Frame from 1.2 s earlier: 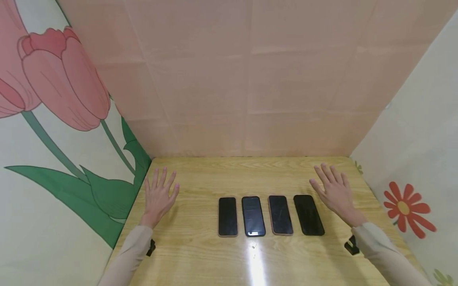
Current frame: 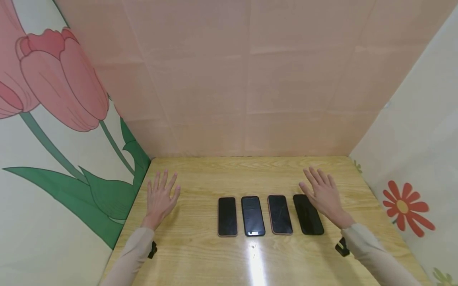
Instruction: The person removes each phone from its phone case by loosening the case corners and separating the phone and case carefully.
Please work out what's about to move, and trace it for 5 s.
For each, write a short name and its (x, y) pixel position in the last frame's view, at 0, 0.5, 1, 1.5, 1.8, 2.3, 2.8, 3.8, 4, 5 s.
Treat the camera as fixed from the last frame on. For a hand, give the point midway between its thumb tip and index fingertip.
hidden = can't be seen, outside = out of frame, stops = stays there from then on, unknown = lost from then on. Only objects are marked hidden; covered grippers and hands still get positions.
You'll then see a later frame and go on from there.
left hand: (186, 181) (186, 182) (187, 183) (188, 184) (188, 184) (191, 186) (194, 188) (198, 193) (199, 195) (206, 202)
right hand: (311, 178) (307, 179) (303, 181) unknown

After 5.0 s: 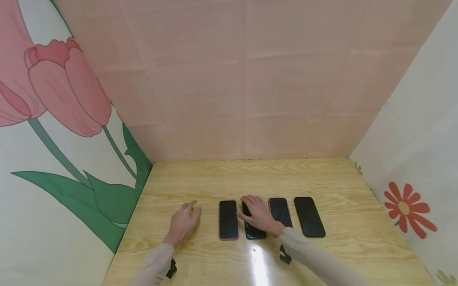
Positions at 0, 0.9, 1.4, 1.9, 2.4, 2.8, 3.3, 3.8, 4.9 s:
left hand: (206, 205) (216, 213) (226, 216) (228, 218) (229, 218) (228, 218) (228, 217) (227, 216) (229, 206)
right hand: (248, 206) (240, 209) (240, 209) (240, 210) (240, 209) (240, 208) (240, 207) (238, 204) (241, 198)

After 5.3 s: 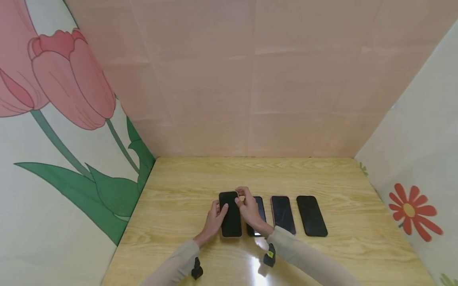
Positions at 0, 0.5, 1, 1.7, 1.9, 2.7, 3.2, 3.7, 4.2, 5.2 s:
black-screened smartphone: (230, 214) (230, 211) (231, 207) (234, 208) (234, 209) (233, 208) (230, 206) (229, 204) (228, 200) (228, 195)
pink phone case: (230, 214) (230, 212) (231, 207) (234, 209) (234, 210) (233, 209) (230, 207) (229, 205) (228, 200) (228, 195)
left hand: (234, 203) (235, 202) (234, 198) (238, 199) (238, 200) (237, 199) (234, 197) (233, 196) (230, 192) (229, 188)

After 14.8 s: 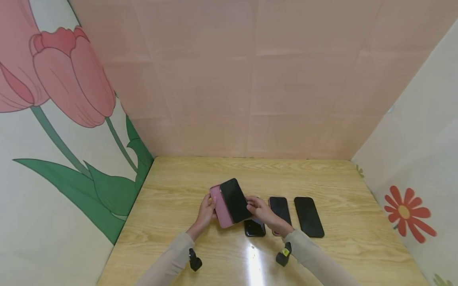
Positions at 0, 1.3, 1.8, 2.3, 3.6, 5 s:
black-screened smartphone: (236, 200) (236, 194) (235, 190) (235, 182) stops
pink phone case: (223, 207) (225, 212) (223, 213) (220, 215) stops
left hand: (223, 196) (225, 201) (223, 203) (219, 205) stops
right hand: (254, 203) (253, 198) (251, 192) (250, 187) stops

